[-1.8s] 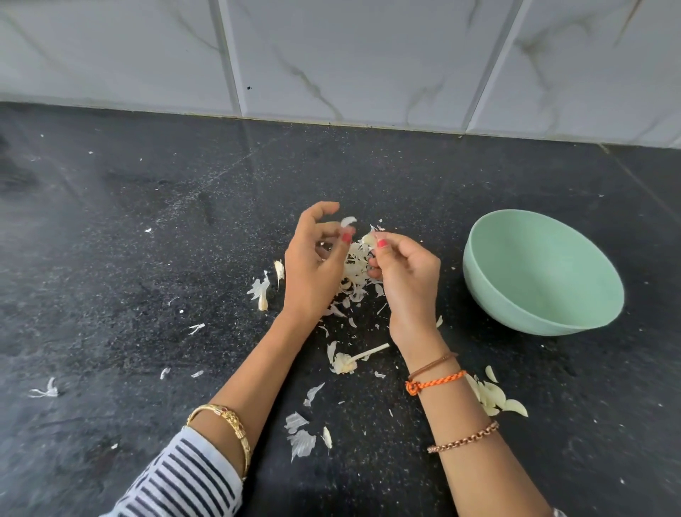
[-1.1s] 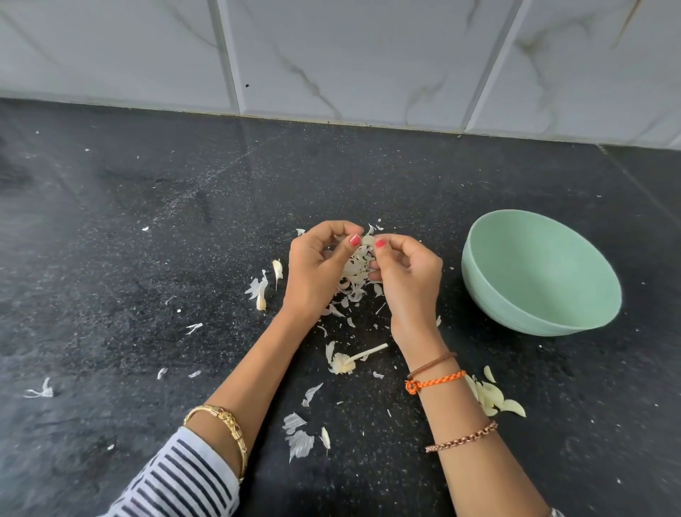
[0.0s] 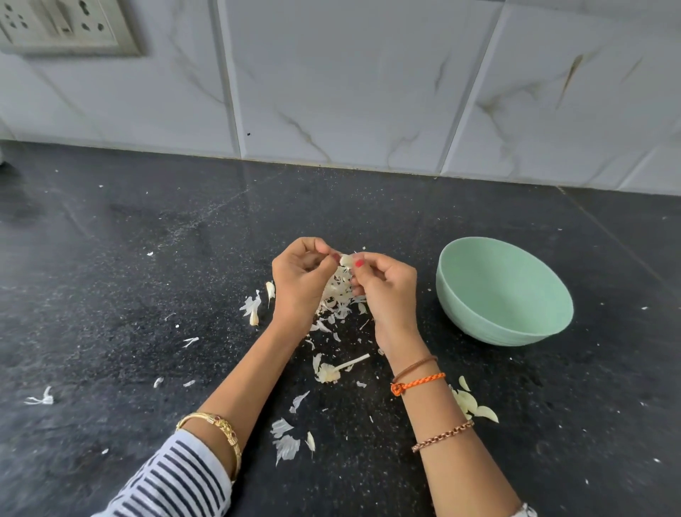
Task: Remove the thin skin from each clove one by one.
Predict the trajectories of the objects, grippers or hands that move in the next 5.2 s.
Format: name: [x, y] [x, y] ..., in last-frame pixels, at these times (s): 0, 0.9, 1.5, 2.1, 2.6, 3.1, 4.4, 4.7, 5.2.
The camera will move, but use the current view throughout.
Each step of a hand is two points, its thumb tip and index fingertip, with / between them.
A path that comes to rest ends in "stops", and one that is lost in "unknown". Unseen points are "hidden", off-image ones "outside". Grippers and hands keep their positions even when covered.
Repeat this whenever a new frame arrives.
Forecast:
garlic clove: [346, 260] [348, 261] [348, 264] [362, 254] [348, 260] [345, 267] [347, 267] [343, 265] [334, 253]
left hand: [331, 258]/[330, 253] [338, 258]/[348, 260] [342, 259]/[352, 257] [312, 250]/[318, 267] [341, 257]/[343, 256] [340, 257]/[338, 270] [345, 257]/[344, 273] [336, 249]/[331, 284] [326, 242]/[335, 262]
right hand: [355, 261]/[344, 259] [353, 263]/[346, 256] [353, 266]/[348, 260] [355, 259]/[351, 240] [345, 269]/[343, 254] [352, 272]/[344, 258] [350, 266]/[346, 270] [350, 266]/[345, 285] [348, 267]/[346, 259]

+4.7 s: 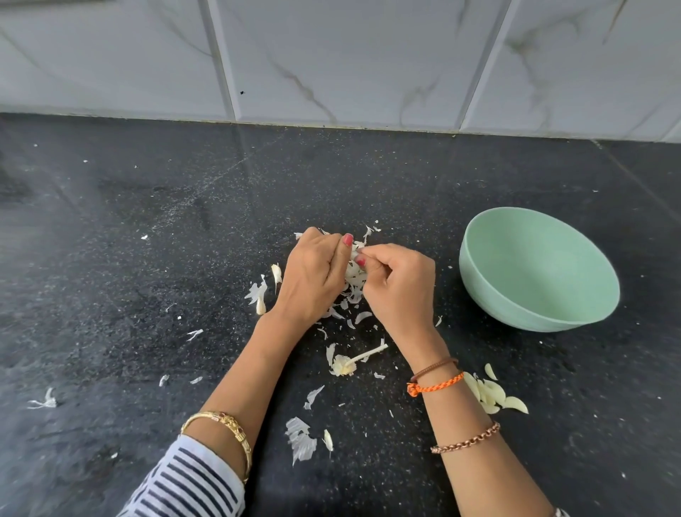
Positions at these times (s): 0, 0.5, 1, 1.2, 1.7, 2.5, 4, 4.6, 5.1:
garlic clove: [355, 246] [345, 233] [354, 248] [357, 249] [370, 238] [364, 249] [374, 242] [376, 240] [437, 322]
left hand: [347, 229]/[343, 270] [335, 221]/[346, 243] [347, 230]/[348, 265] [350, 229]/[360, 265] [341, 230]/[343, 234] [355, 247]/[364, 238] [335, 225]/[341, 261] [339, 233]/[341, 262] [332, 266]/[345, 252]
right hand: [363, 247]/[359, 268] [361, 248]/[359, 239] [357, 245]/[352, 240] [357, 248]/[350, 245] [374, 237]/[367, 233] [370, 243]/[368, 229] [377, 236]/[363, 242] [368, 243]/[375, 227] [426, 314]/[418, 310]

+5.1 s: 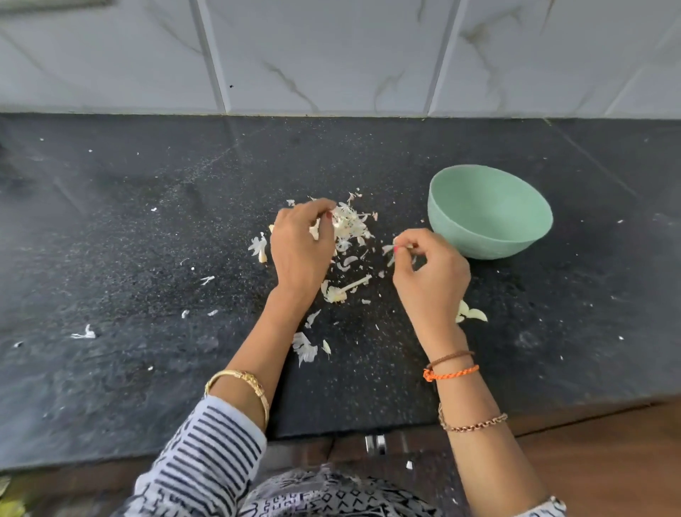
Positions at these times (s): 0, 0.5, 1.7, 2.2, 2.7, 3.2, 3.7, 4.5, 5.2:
garlic clove: [410, 250] hidden [480, 314] stops
garlic clove: hidden hidden hidden hidden [346, 203] [343, 199] [344, 200] [353, 188] [349, 194]
left hand: [321, 213]/[331, 203] [339, 228]/[355, 218] [293, 201]/[310, 189] [289, 198]/[302, 186] [318, 185]/[323, 191] [336, 195]/[344, 194] [338, 200]/[340, 203] [337, 182]/[337, 195] [340, 199]/[333, 185]
right hand: [401, 246]/[394, 242] [458, 284]/[458, 284] [341, 223]/[332, 222] [319, 239]/[320, 228] [351, 206]/[346, 195] [350, 201]/[346, 192] [356, 200]/[348, 190] [355, 193]/[351, 179] [350, 195]/[353, 179]

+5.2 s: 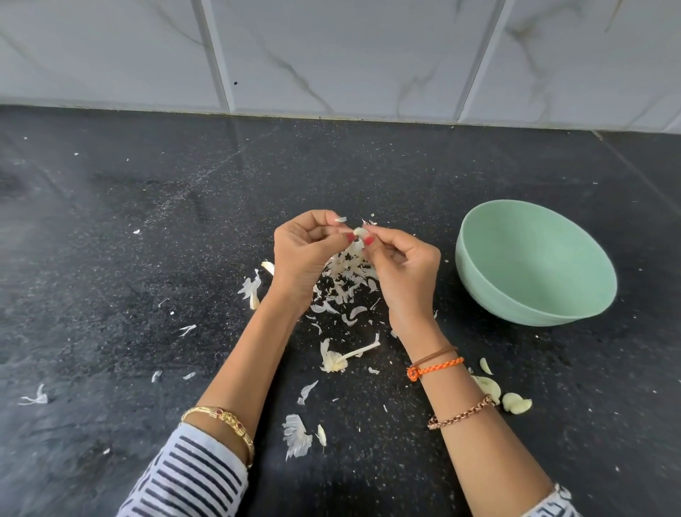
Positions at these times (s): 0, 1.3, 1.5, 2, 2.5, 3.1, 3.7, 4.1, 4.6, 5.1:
garlic clove: [361, 233] [359, 238] [357, 236] [374, 226] [360, 234] [367, 232] [358, 231] [362, 226] [357, 231] [370, 229]
left hand: [350, 238]/[343, 225] [352, 241]/[360, 247] [351, 240]/[345, 256] [325, 225]/[322, 239] [354, 229]/[363, 218] [353, 227]/[362, 217] [352, 235]/[358, 236] [324, 218]/[321, 246] [353, 227]/[348, 221] [346, 220]/[342, 219]
right hand: [362, 235]/[367, 215] [365, 238]/[359, 227] [364, 239]/[358, 225] [367, 232]/[363, 227] [368, 233]/[356, 228] [374, 232]/[365, 223] [369, 232]/[360, 223] [367, 229]/[362, 220] [355, 239]/[357, 229] [366, 238]/[368, 226]

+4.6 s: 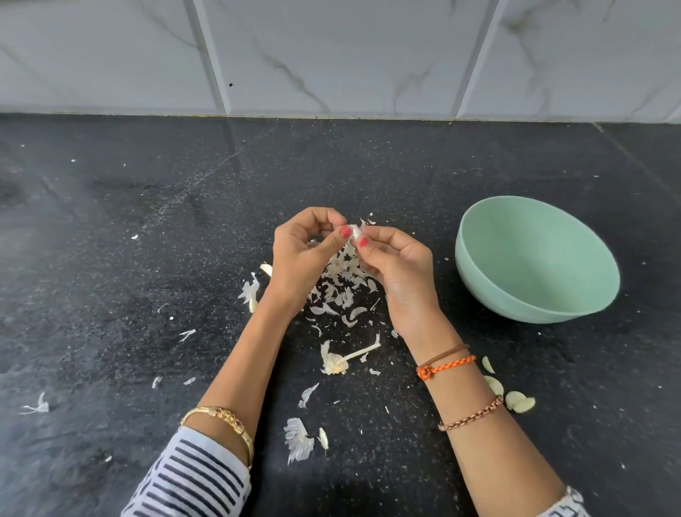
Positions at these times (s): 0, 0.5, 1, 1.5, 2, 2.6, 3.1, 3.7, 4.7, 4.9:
garlic clove: [354, 231] [368, 229] [363, 235] [365, 238] [360, 245] [353, 239] [359, 225] [359, 233] [375, 228] [365, 230]
left hand: [350, 227]/[345, 222] [343, 221]/[340, 219] [355, 232]/[366, 229] [357, 234]/[365, 230] [349, 244]/[354, 250] [338, 237]/[338, 248] [350, 224]/[350, 228] [357, 227]/[353, 233] [346, 236]/[352, 215] [351, 231]/[362, 242]
right hand: [353, 240]/[354, 229] [364, 238]/[366, 226] [374, 237]/[360, 234] [382, 236]/[365, 233] [380, 250]/[365, 251] [359, 234]/[347, 225] [362, 232]/[358, 222] [358, 240]/[355, 231] [375, 230]/[364, 215] [368, 229]/[365, 220]

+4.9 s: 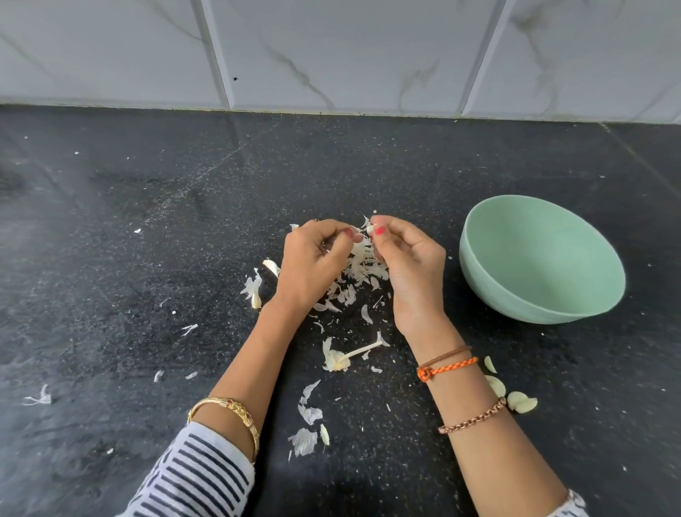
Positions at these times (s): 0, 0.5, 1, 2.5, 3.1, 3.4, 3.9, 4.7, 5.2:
garlic clove: [369, 227] [366, 227] [341, 220] [369, 233] [374, 233] [373, 235] [368, 228] [389, 219] [379, 252]
left hand: [355, 228]/[366, 239] [366, 224]/[367, 229] [331, 208]/[333, 227] [360, 217]/[350, 241] [367, 217]/[354, 245] [362, 216]/[353, 244] [355, 214]/[341, 247] [327, 208]/[326, 236] [343, 246]/[344, 246]
right hand: [372, 227]/[369, 217] [369, 229]/[370, 213] [368, 240]/[359, 201] [375, 222]/[362, 237] [387, 220]/[381, 238] [389, 219]/[382, 240] [382, 218]/[372, 235] [407, 200]/[395, 212] [385, 255]/[386, 235]

